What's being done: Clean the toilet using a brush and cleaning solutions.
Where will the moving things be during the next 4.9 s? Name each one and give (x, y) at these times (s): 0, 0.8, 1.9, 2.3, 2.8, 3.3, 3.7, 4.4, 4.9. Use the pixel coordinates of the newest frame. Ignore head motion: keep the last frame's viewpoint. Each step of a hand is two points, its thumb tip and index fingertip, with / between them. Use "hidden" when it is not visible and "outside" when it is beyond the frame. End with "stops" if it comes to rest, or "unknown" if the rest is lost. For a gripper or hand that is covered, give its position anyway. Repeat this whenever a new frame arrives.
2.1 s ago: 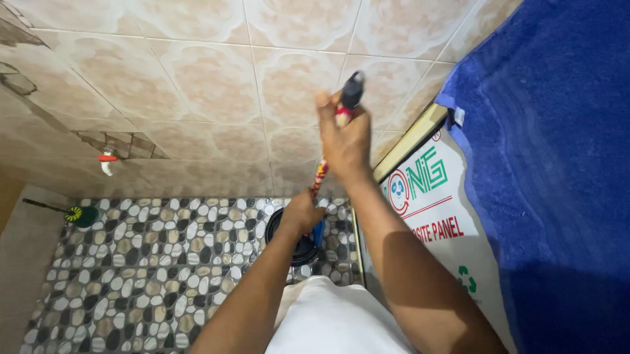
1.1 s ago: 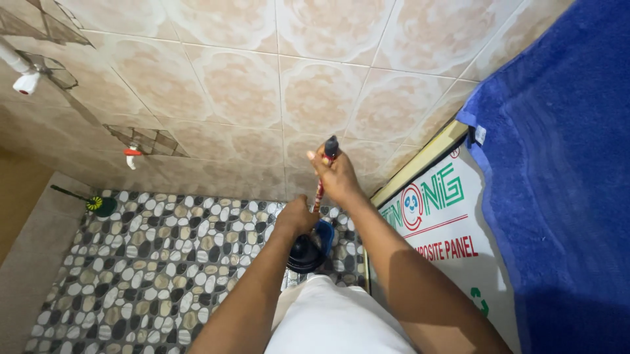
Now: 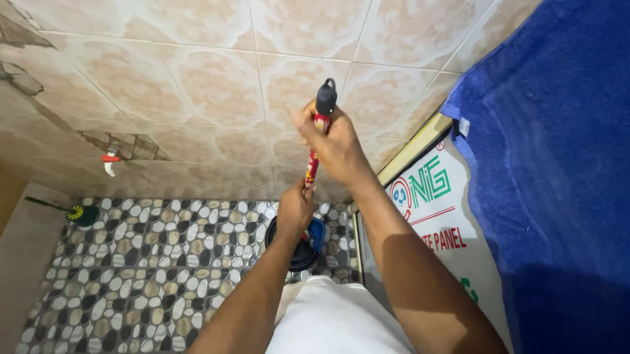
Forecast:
mop with red floral handle: (312, 167) (326, 140) (308, 153) (303, 160) (308, 165) (304, 175) (293, 180) (292, 179) (304, 162)
left hand: (312, 187)/(309, 185) (330, 154)/(321, 143) (312, 199)/(309, 191) (307, 208)/(304, 197) (313, 203)/(308, 190) (307, 197)/(308, 193) (298, 204)/(297, 203) (297, 209)/(299, 208) (317, 193)/(308, 188)
right hand: (295, 122)/(306, 129) (311, 200)/(315, 177) (295, 164)/(297, 164) (290, 178)/(290, 175) (288, 178)/(294, 178) (285, 199)/(293, 197) (281, 206)/(291, 198) (265, 199)/(281, 207) (284, 158)/(286, 180)

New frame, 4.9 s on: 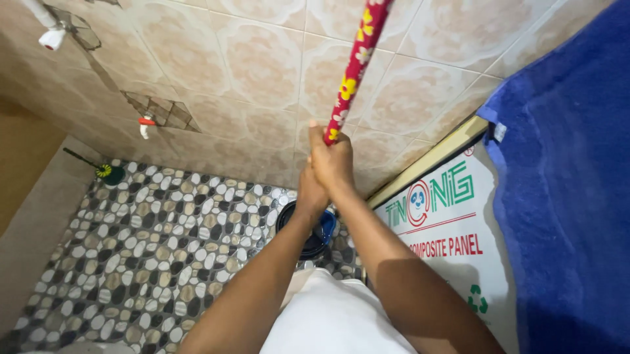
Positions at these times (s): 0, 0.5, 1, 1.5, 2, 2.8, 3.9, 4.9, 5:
mop with red floral handle: (332, 134) (319, 129) (341, 121) (328, 125) (349, 116) (340, 116) (342, 136) (293, 195) (300, 206)
left hand: (339, 168)/(330, 163) (322, 162)/(323, 156) (339, 160)/(332, 157) (332, 145)/(327, 150) (346, 160)/(341, 156) (343, 144)/(341, 150) (344, 168)/(338, 170) (312, 200)/(313, 183) (315, 201)/(321, 193)
right hand: (313, 124)/(312, 146) (296, 135)/(313, 148) (324, 114)/(326, 135) (308, 95)/(320, 116) (332, 101)/(333, 123) (316, 100)/(334, 118) (321, 124)/(335, 150) (260, 201)/(267, 207) (257, 214)/(251, 212)

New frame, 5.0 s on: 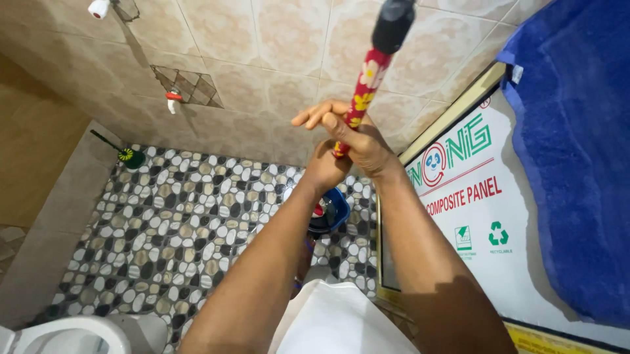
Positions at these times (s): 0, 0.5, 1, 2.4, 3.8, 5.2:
mop with red floral handle: (345, 143) (401, 128) (372, 143) (386, 130) (365, 122) (384, 126)
left hand: (351, 151)/(355, 144) (384, 169)/(380, 161) (377, 156)/(369, 162) (371, 161)/(369, 163) (368, 143)/(366, 137) (377, 156)/(378, 149)
right hand: (328, 116)/(313, 129) (392, 100)/(380, 135) (358, 91)/(357, 118) (366, 107)/(364, 132) (344, 106)/(349, 132) (364, 110)/(370, 138)

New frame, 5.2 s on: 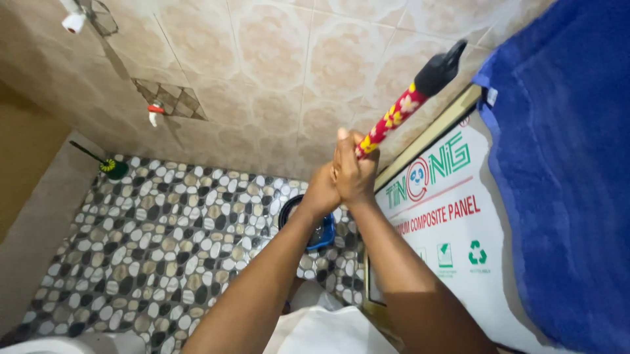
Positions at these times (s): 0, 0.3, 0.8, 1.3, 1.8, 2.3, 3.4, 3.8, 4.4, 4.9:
mop with red floral handle: (364, 148) (343, 154) (291, 157) (233, 210) (226, 240) (222, 273) (239, 269) (259, 250) (266, 209) (287, 256)
left hand: (357, 177)/(359, 169) (336, 189)/(337, 182) (296, 192)/(290, 184) (248, 192)/(232, 179) (238, 235)/(236, 234) (251, 260)/(252, 256) (259, 248)/(258, 245) (273, 234)/(274, 242) (272, 187)/(266, 184) (293, 246)/(296, 252)
right hand: (343, 133)/(349, 161) (314, 146)/(327, 169) (266, 166)/(271, 173) (191, 203)/(178, 191) (184, 244)/(212, 255) (163, 283)/(198, 288) (190, 268)/(211, 278) (217, 237)/(239, 244) (251, 206)/(275, 206) (255, 265)/(273, 262)

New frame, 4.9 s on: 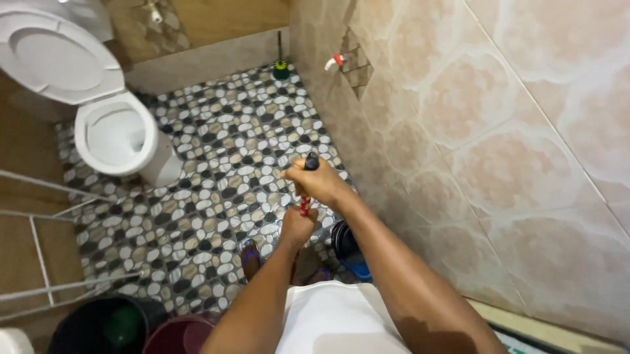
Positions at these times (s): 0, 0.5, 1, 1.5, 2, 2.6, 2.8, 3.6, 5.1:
mop with red floral handle: (304, 205) (244, 194) (195, 150) (199, 174) (115, 152) (83, 171) (99, 197) outside (50, 167)
left hand: (313, 210)/(310, 218) (264, 166)/(262, 157) (248, 152)/(249, 148) (234, 181)/(229, 193) (147, 145)/(153, 153) (127, 158)/(132, 164) (149, 188)/(152, 194) (26, 179)/(33, 186) (93, 150)/(102, 155)
right hand: (284, 172)/(294, 185) (203, 155)/(229, 164) (169, 123)/(184, 141) (141, 130)/(145, 142) (31, 121)/(55, 126) outside/(11, 149) outside outside outside

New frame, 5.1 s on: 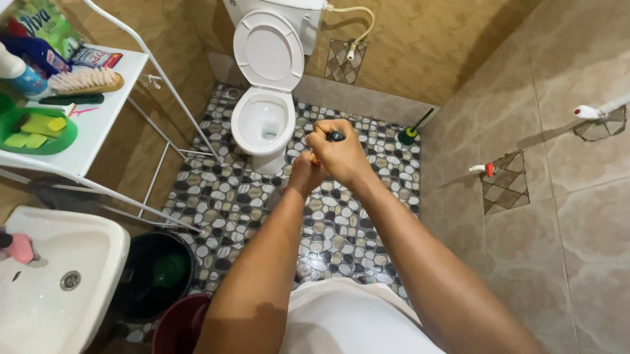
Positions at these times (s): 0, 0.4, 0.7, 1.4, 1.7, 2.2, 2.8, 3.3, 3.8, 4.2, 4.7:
mop with red floral handle: (313, 162) (313, 181) (317, 202) (379, 173) (391, 171) (393, 162) (402, 102) (394, 97) (399, 131) (427, 100) (448, 144)
left hand: (326, 157)/(323, 160) (327, 179)/(323, 180) (331, 212)/(325, 218) (386, 172)/(381, 173) (394, 170)/(391, 165) (400, 176)/(391, 181) (403, 130)/(397, 132) (403, 119)/(397, 121) (403, 150)/(396, 160) (431, 116)/(429, 119) (443, 163)/(439, 167)
right hand: (312, 138)/(325, 153) (297, 154)/(311, 166) (299, 162)/(305, 170) (397, 153)/(413, 167) (413, 146)/(425, 161) (404, 106)/(409, 120) (440, 42)/(431, 66) (421, 56)/(415, 74) (425, 67)/(417, 83) (464, 62)/(457, 80) (490, 81)/(483, 101)

